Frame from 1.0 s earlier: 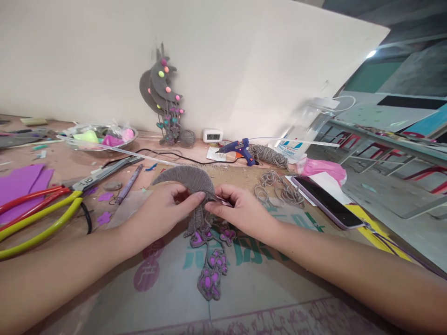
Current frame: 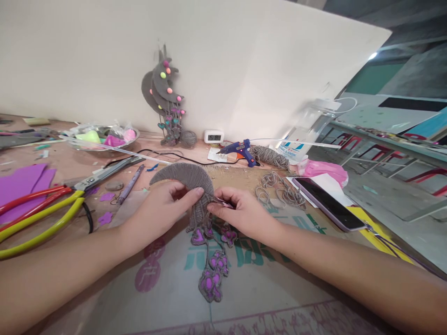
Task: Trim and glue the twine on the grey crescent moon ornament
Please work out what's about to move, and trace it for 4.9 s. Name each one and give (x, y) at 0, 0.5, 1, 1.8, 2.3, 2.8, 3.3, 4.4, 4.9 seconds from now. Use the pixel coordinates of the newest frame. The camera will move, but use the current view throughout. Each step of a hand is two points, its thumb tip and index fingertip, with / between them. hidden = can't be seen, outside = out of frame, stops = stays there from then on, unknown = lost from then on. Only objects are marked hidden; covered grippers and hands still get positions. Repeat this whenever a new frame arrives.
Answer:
grey twine crescent moon ornament with purple charms: (203, 193) (204, 190) (212, 188) (213, 179) (211, 179) stops
small thread snips: (224, 202) (224, 189) (238, 186) (235, 162) (223, 199) stops
left hand: (202, 188)/(181, 208) (202, 187)/(190, 207) (207, 196)/(195, 212) stops
right hand: (207, 205)/(216, 212) (218, 192)/(215, 193) (221, 185)/(228, 198) (240, 177)/(231, 168) (226, 202)/(220, 196) (227, 200)/(224, 196) stops

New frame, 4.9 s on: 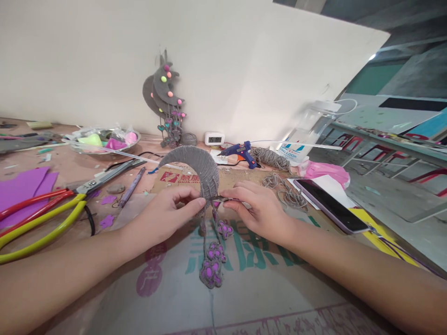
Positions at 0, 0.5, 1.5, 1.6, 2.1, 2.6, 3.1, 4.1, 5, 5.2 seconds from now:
small thread snips: (223, 199) (224, 199) (224, 200) (225, 200) (234, 197) (232, 193) (232, 193) (245, 184) (232, 191) (229, 196)
right hand: (229, 202)/(222, 198) (228, 203)/(222, 197) (228, 203)/(222, 197) (227, 204)/(222, 197) (230, 203)/(224, 194) (232, 198)/(226, 189) (233, 197)/(226, 190) (232, 192)/(230, 177) (234, 198)/(226, 181) (230, 199)/(223, 190)

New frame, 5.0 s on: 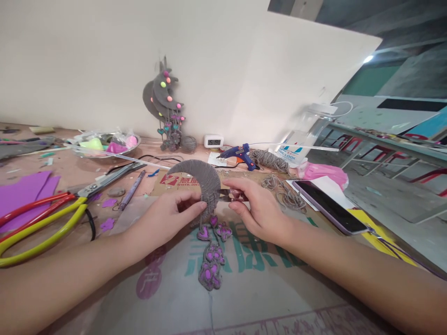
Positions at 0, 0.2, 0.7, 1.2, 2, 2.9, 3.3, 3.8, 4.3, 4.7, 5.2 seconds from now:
grey twine crescent moon ornament with purple charms: (210, 190) (211, 190) (211, 191) (212, 191) (216, 190) (215, 194) (210, 198) (209, 199) (211, 198) (212, 196) (212, 191)
left hand: (205, 203)/(196, 214) (206, 202)/(195, 214) (206, 204)/(194, 216) (206, 204)/(195, 216) (205, 209)/(199, 221) (208, 207)/(201, 217) (202, 196)/(192, 216) (198, 195)/(192, 215) (203, 196)/(193, 216) (204, 201)/(191, 218) (206, 206)/(200, 219)
right hand: (232, 200)/(225, 184) (229, 201)/(222, 192) (227, 202)/(223, 195) (229, 200)/(224, 193) (229, 199)/(226, 194) (223, 195)/(225, 205) (221, 199)/(228, 210) (219, 199)/(230, 211) (220, 197)/(230, 209) (222, 196)/(230, 208) (231, 200)/(222, 186)

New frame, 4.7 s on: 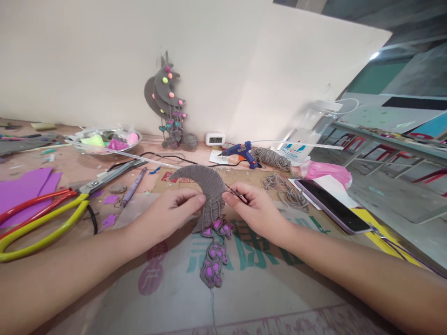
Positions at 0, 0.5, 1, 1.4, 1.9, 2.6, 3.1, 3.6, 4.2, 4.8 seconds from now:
small thread snips: (237, 195) (236, 193) (226, 196) (225, 196) (233, 196) (227, 196) stops
left hand: (206, 198)/(193, 215) (208, 204)/(202, 216) (207, 204)/(204, 216) (207, 204)/(207, 216) (207, 202)/(204, 212) stops
right hand: (224, 194)/(232, 206) (233, 198)/(225, 183) (229, 199)/(225, 193) (229, 198)/(226, 195) (231, 198)/(228, 194) (230, 198)/(227, 195) stops

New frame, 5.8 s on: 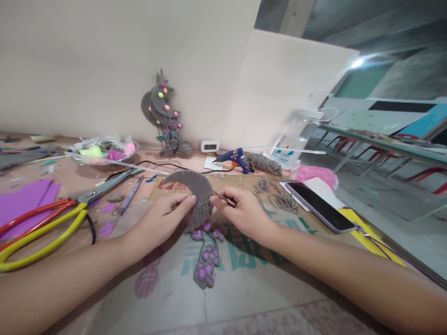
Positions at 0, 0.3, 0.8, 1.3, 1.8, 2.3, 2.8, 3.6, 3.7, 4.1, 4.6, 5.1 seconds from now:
grey twine crescent moon ornament with purple charms: (203, 198) (205, 197) (201, 198) (197, 163) (202, 126) (215, 142) (236, 118) (210, 154) (211, 156) (205, 162) (205, 162) (200, 164)
small thread snips: (226, 199) (227, 195) (224, 202) (229, 189) (220, 189) (236, 190) (236, 190) (236, 190) (236, 190) (236, 190) (225, 189) (245, 160)
left hand: (197, 197)/(188, 216) (200, 202)/(194, 215) (200, 200)/(188, 218) (195, 163)/(185, 174) (199, 129)/(183, 145) (211, 148)/(208, 153) (216, 203)/(227, 179) (205, 155)/(193, 178) (206, 155)/(192, 181) (202, 154)/(198, 166) (202, 157)/(201, 168) (195, 163)/(193, 175)
right hand: (211, 197)/(220, 210) (215, 194)/(221, 206) (210, 202)/(213, 211) (218, 192)/(206, 198) (224, 185)/(217, 175) (226, 149)/(214, 155) (248, 125)/(240, 140) (226, 155)/(217, 179) (233, 151)/(220, 179) (237, 175)/(228, 175) (227, 189)/(224, 191) (251, 172)/(235, 155)

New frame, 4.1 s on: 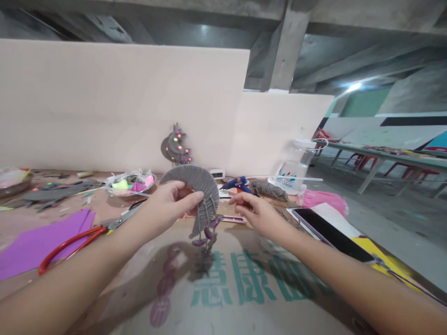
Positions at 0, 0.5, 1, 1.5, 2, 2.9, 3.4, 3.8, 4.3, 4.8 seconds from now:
grey twine crescent moon ornament with purple charms: (207, 196) (207, 196) (203, 198) (204, 198) (206, 199) (207, 199) (211, 202) (211, 198) (199, 222) (190, 213)
small thread snips: (232, 220) (227, 217) (227, 202) (215, 222) (216, 221) (223, 211) (223, 209) (234, 187) (216, 212) (216, 212)
left hand: (205, 191)/(202, 199) (205, 193)/(205, 200) (200, 197)/(198, 207) (202, 200)/(197, 211) (203, 202)/(201, 212) (204, 203)/(204, 210) (207, 201)/(208, 210) (206, 193)/(211, 202) (200, 218)/(194, 226) (190, 206)/(183, 216)
right hand: (237, 204)/(230, 204) (231, 217)/(228, 218) (241, 205)/(230, 190) (227, 226)/(220, 211) (227, 224)/(219, 212) (232, 214)/(225, 201) (233, 212)/(227, 199) (244, 195)/(236, 184) (226, 215)/(218, 205) (225, 213)/(219, 208)

